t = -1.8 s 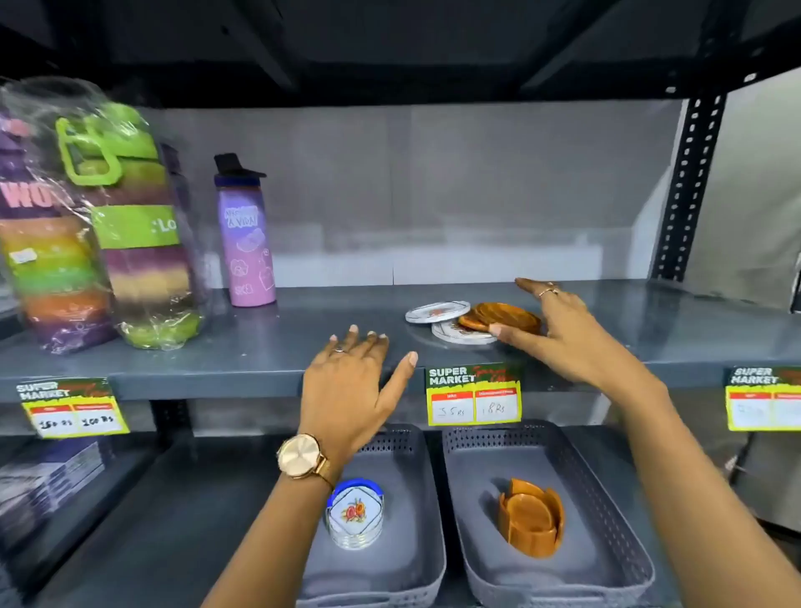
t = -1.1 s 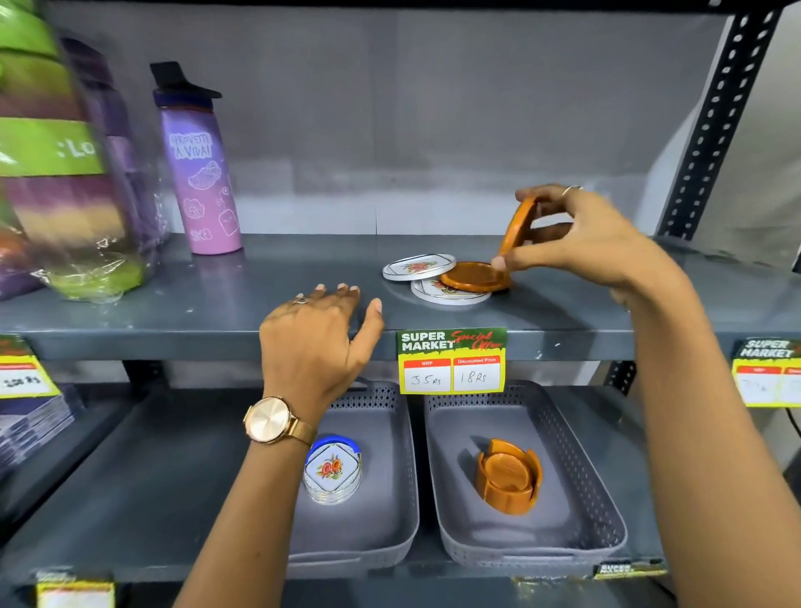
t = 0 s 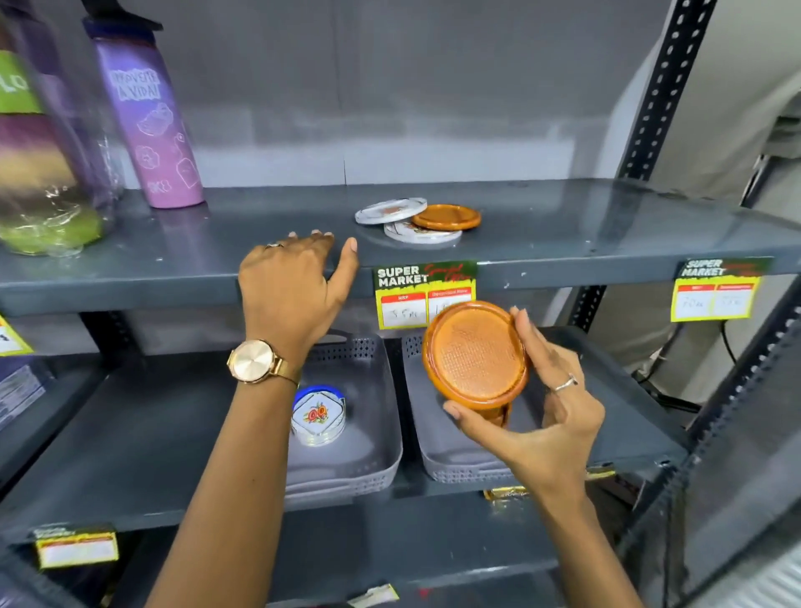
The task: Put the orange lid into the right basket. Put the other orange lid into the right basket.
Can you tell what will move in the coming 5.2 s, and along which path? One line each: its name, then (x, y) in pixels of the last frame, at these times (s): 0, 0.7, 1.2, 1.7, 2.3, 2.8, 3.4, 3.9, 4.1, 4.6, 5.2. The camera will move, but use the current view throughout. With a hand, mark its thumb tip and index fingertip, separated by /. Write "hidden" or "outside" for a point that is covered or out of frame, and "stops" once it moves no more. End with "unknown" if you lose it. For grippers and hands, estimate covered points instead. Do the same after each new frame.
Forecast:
orange round lid: (476, 355) (477, 387) (475, 389) (464, 389) (464, 389) (464, 389) (464, 389) (464, 389) (464, 389) hidden hidden
orange round lid: (446, 217) (446, 217) (446, 217) (446, 217) (446, 217) (434, 209) (437, 158) (397, 146) (406, 255) (475, 382) (465, 376)
left hand: (346, 240)/(323, 245) (338, 231)/(323, 251) (340, 230)/(324, 252) (339, 231)/(325, 250) (340, 235)/(324, 258) (346, 241)/(330, 260) (348, 246)/(331, 260) (346, 244)/(331, 256) (344, 252)/(340, 261) (320, 233)/(316, 252) (319, 233)/(314, 261)
right hand: (456, 395)/(525, 315) (462, 400)/(495, 387) (467, 400)/(487, 387) (454, 367)/(473, 339) (414, 193)/(459, 143) (420, 218)/(456, 182) (412, 221)/(468, 126) (386, 237)/(466, 132) (403, 323)/(456, 248) (463, 413)/(487, 390) (459, 401)/(473, 391)

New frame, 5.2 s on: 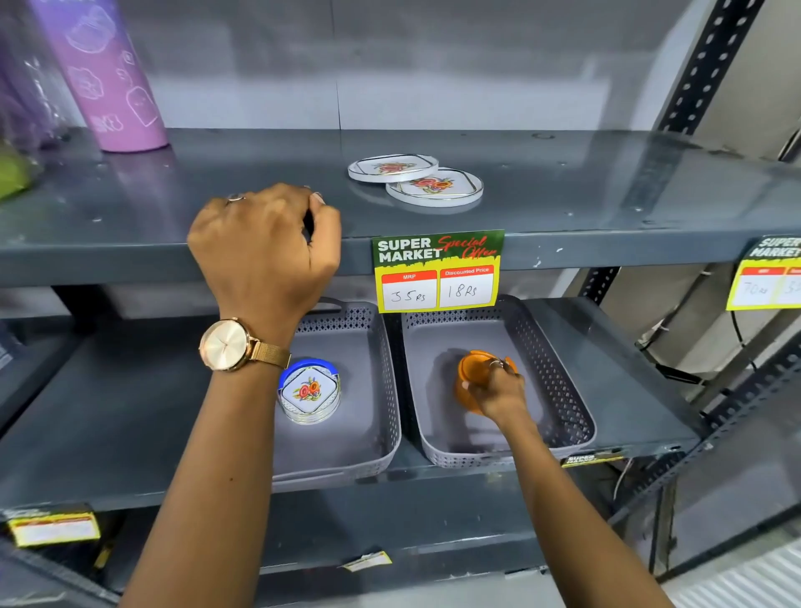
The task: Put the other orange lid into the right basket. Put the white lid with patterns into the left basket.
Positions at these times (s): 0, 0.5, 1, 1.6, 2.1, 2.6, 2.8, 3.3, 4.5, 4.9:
white floral patterned lid: (392, 167) (392, 167) (392, 167) (392, 167) (392, 167) (375, 159) (364, 99) outside (301, 402) (301, 387)
left hand: (304, 194)/(299, 229) (305, 193)/(303, 224) (302, 190)/(299, 227) (311, 196)/(307, 226) (310, 200)/(306, 231) (325, 203)/(292, 216) (310, 194)/(270, 208) (272, 202)/(248, 219) (243, 199)/(239, 232) (243, 198)/(241, 229)
right hand: (463, 383)/(478, 372) (474, 377)/(488, 368) (462, 374)/(487, 338) (377, 112)/(389, 169) (353, 185)/(413, 151) (351, 170)/(413, 132) (331, 141)/(398, 58) (270, 108)/outside (289, 431)/(309, 403) (306, 406)/(314, 392)

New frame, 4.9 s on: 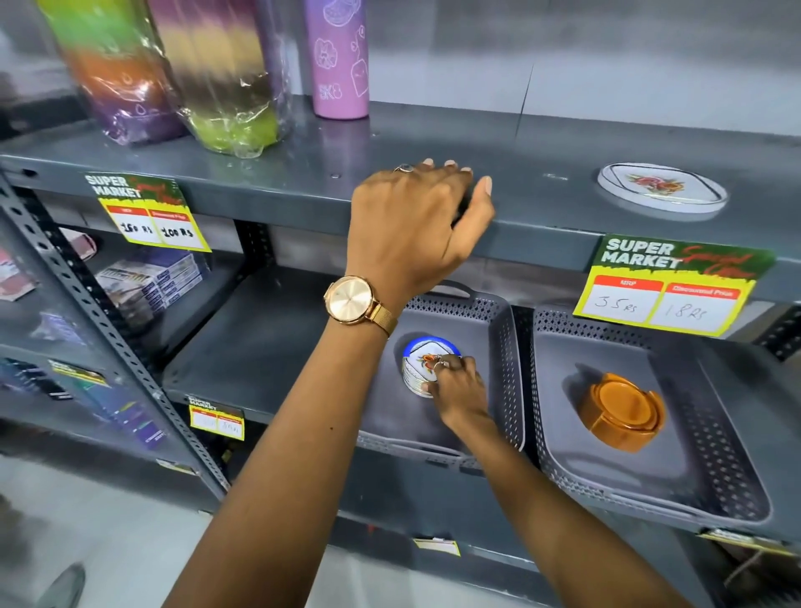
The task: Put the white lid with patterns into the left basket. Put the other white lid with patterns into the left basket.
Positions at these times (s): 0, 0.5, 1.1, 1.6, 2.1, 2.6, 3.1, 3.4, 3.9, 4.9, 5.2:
white floral patterned lid: (661, 187) (661, 187) (661, 187) (668, 173) outside (578, 245) (453, 398) (423, 384) (427, 367) (450, 371) (458, 373)
left hand: (477, 173)/(450, 203) (473, 170)/(452, 203) (482, 172)/(455, 215) (482, 181)/(461, 208) (481, 179)/(459, 208) (479, 197)/(450, 213) (470, 172)/(447, 209) (469, 176)/(449, 206) (471, 175)/(452, 200) (477, 378)/(487, 327) (463, 387)/(443, 331)
right hand: (429, 383)/(437, 371) (446, 358)/(451, 322) (599, 171)/(694, 144) (622, 181)/(704, 146) (584, 112)/outside (506, 323)/(607, 166) (429, 430)/(453, 387) (407, 410)/(431, 374) (429, 381)/(425, 363) (495, 385)/(506, 351) (549, 385)/(568, 355)

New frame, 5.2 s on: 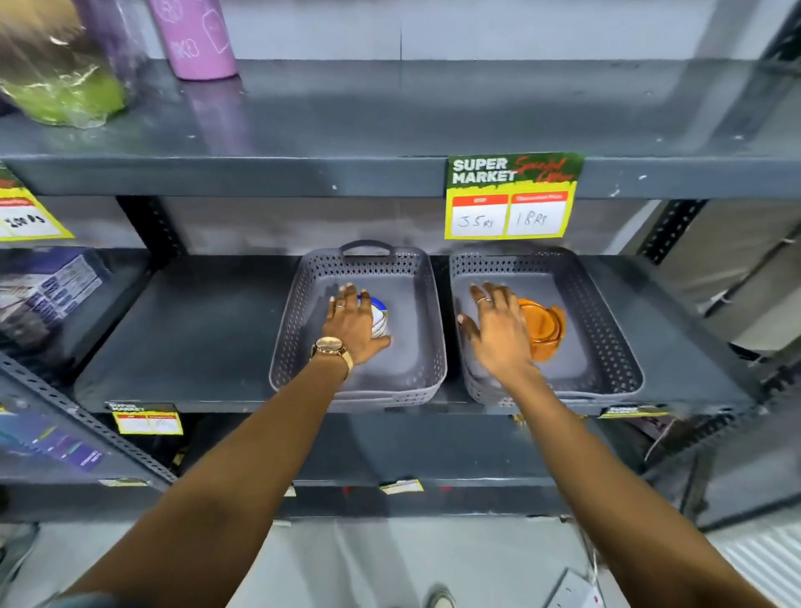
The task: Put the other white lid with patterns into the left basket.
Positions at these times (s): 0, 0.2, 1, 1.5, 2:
left hand: (389, 336)/(363, 287) (385, 337)/(355, 287) (386, 351)/(357, 303) (385, 350)/(359, 301) (385, 345)/(354, 293)
right hand: (462, 316)/(476, 287) (491, 332)/(528, 292) (498, 338)/(520, 305) (497, 338)/(522, 299) (494, 317)/(538, 273)

